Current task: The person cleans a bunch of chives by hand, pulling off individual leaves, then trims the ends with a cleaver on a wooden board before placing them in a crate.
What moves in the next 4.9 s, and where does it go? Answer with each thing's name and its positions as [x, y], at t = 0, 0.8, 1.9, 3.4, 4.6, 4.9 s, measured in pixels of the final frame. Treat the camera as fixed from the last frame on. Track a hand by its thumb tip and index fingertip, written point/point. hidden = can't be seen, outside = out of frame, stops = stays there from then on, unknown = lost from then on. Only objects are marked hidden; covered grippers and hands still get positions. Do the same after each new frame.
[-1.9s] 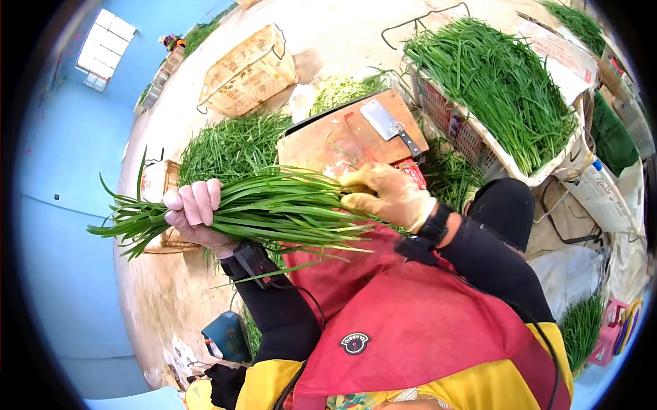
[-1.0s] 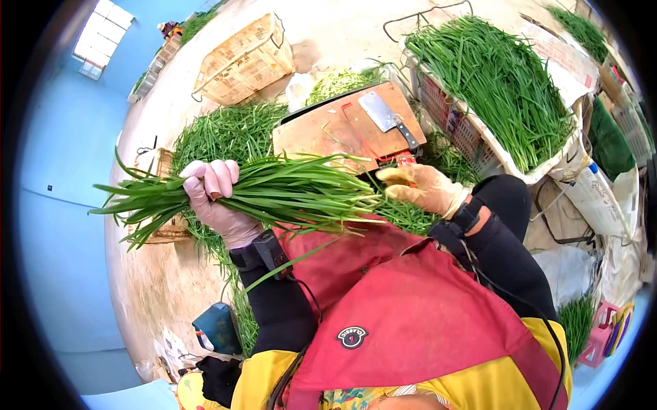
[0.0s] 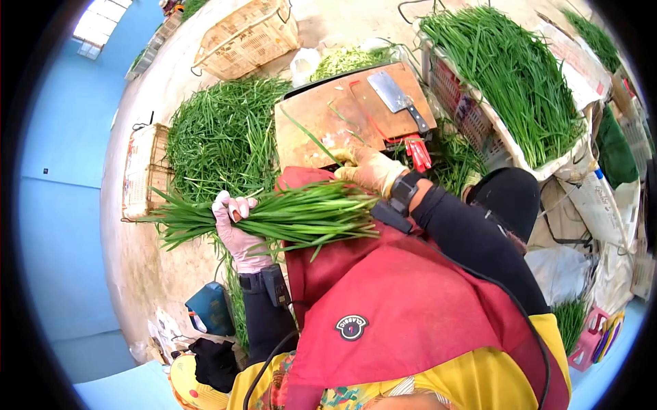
bunch of green chives: [279, 214] [283, 214] [280, 214] [279, 216] [288, 215] [293, 216]
left hand: [213, 204]/[225, 196] [219, 207]/[227, 198] [230, 215]/[239, 209] [229, 219]/[240, 210] [230, 224]/[239, 218] [232, 227]/[242, 219]
right hand: [335, 173]/[331, 156] [348, 184]/[346, 179] [336, 203]/[331, 189] [338, 185]/[327, 175] [335, 187]/[345, 182] [371, 174]/[377, 175]

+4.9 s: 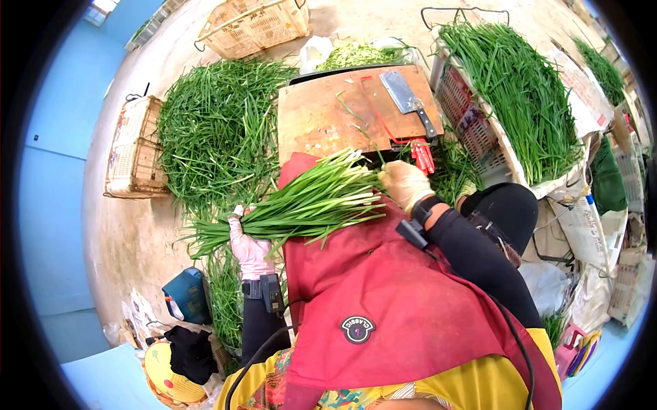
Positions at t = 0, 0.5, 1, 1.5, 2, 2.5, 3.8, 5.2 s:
right hand: [380, 173]/[386, 175] [359, 188]/[362, 183] [401, 169]/[399, 160] [410, 177]/[411, 174] [417, 181]/[417, 179] [352, 175]/[349, 169] [415, 189]/[411, 184] [354, 192]/[348, 187]

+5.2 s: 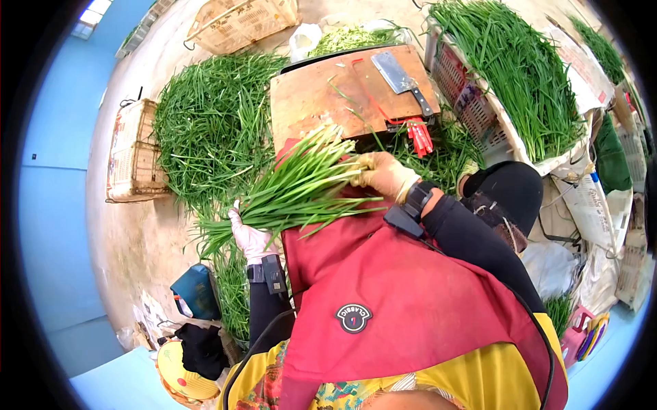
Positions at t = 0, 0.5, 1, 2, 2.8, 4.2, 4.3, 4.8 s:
bunch of green chives: [287, 195] [289, 196] [289, 197] [242, 116] [339, 209] [366, 192] [368, 193] [376, 194]
left hand: [229, 206]/[241, 196] [228, 210]/[242, 198] [228, 209]/[243, 196] [148, 123]/[173, 103] [253, 256]/[266, 229] [376, 220]/[380, 205] [378, 223]/[381, 206] [384, 229]/[385, 202]
right hand: [348, 176]/[342, 171] [379, 164]/[372, 157] [398, 176]/[385, 172] [367, 214]/[339, 187] [378, 144]/[356, 141] [397, 176]/[400, 182] [393, 181]/[398, 184] [421, 153]/[415, 117]

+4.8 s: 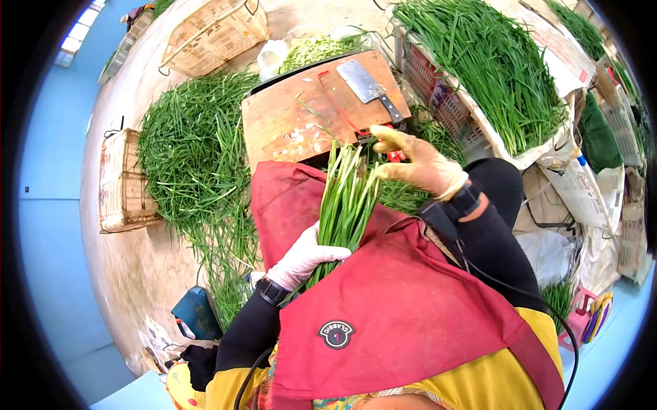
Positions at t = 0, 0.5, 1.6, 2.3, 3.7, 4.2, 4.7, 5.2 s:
left hand: [350, 250]/[352, 222] [349, 253]/[347, 216] [327, 248]/[345, 219] [344, 241]/[344, 210] [350, 256]/[347, 217] [351, 256]/[351, 221] stops
right hand: [381, 170]/[374, 132] [395, 147]/[392, 140] [380, 138]/[364, 133] [361, 177]/[357, 138] [368, 194]/[355, 153] [364, 184]/[350, 157] [368, 194]/[355, 173] [380, 171]/[372, 155]

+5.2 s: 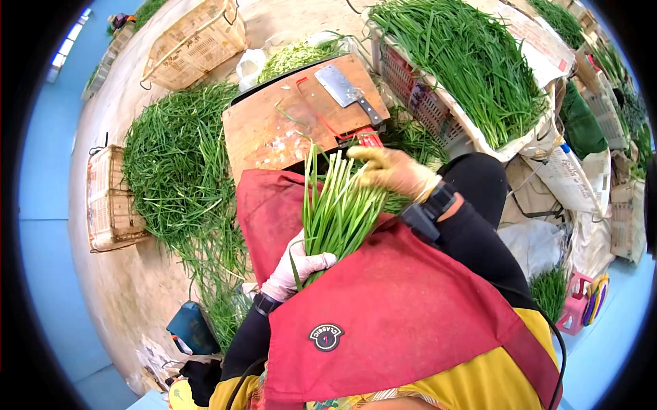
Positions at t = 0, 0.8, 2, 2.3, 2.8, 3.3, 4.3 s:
bunch of green chives: [334, 217] [317, 218] [326, 223] [317, 227] [327, 223] [333, 242] [341, 256]
left hand: [334, 256]/[332, 222] [318, 250]/[317, 219] [328, 261]/[337, 218] [309, 190]/[308, 172] [320, 168]/[320, 170] [302, 159]/[303, 143] [227, 174]/[222, 169]
right hand: [361, 173]/[352, 158] [366, 198]/[355, 191] [338, 181]/[316, 158] [329, 182]/[314, 161] [334, 183]/[326, 165] [350, 195]/[329, 170] [369, 195]/[353, 173]

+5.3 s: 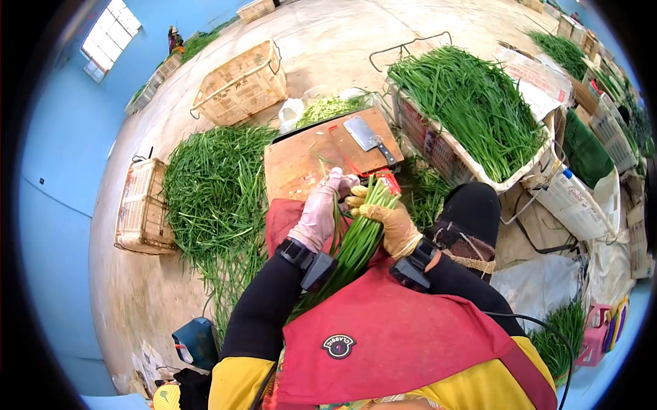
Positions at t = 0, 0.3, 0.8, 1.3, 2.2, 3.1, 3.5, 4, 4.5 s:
bunch of green chives: [356, 244] [363, 236] [351, 253] [350, 256] [369, 243] [436, 164] [394, 152] [259, 117] [286, 130]
left hand: [331, 164]/[350, 173] [359, 169]/[380, 176] [376, 202]/[360, 204] [377, 195]/[381, 179] [405, 202]/[407, 154] [323, 174]/[307, 121] [386, 172]/[384, 136] [256, 133]/[247, 116] [278, 143]/[275, 124]
right hand: [366, 203]/[358, 185] [361, 204]/[362, 187] [361, 205]/[359, 190] [356, 213]/[356, 202] [409, 177]/[398, 167] [482, 111]/[482, 89] [421, 97]/[425, 80] [327, 157]/[321, 148] [352, 194]/[345, 195]

